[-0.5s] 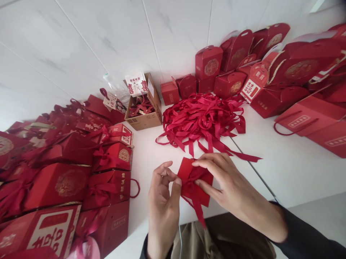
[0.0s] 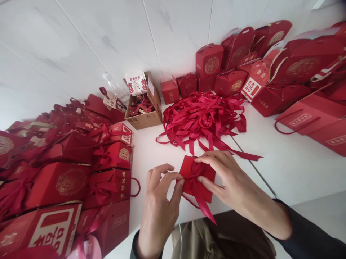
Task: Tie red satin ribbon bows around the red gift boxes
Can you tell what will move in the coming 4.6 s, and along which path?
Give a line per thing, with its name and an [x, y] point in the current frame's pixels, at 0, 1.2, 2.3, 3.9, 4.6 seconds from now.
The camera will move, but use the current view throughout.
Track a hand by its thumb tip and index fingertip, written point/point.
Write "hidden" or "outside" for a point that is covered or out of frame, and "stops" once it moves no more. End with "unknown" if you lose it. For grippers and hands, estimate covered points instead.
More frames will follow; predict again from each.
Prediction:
small red gift box: [197, 179] [198, 178] [197, 180] [204, 186] [199, 184]
red satin ribbon bow: [194, 180] [193, 173] [191, 178] [201, 188] [201, 181]
left hand: [177, 180]/[183, 181] [178, 177]/[179, 178] [175, 169]/[174, 172] [192, 219]/[168, 179] [201, 204]/[174, 179]
right hand: [203, 173]/[196, 163] [211, 163]/[207, 165] [210, 183]/[207, 189] [219, 184]/[213, 164] [212, 163]/[212, 168]

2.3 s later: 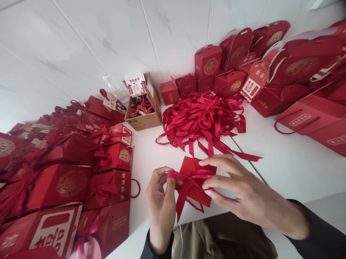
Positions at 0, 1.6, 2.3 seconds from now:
small red gift box: [196, 181] [204, 187] [199, 184]
red satin ribbon bow: [190, 179] [201, 189] [201, 182]
left hand: [175, 171]/[173, 173] [192, 220]/[168, 180] [201, 205]/[173, 180]
right hand: [210, 184]/[207, 190] [218, 185]/[213, 165] [211, 164]/[212, 169]

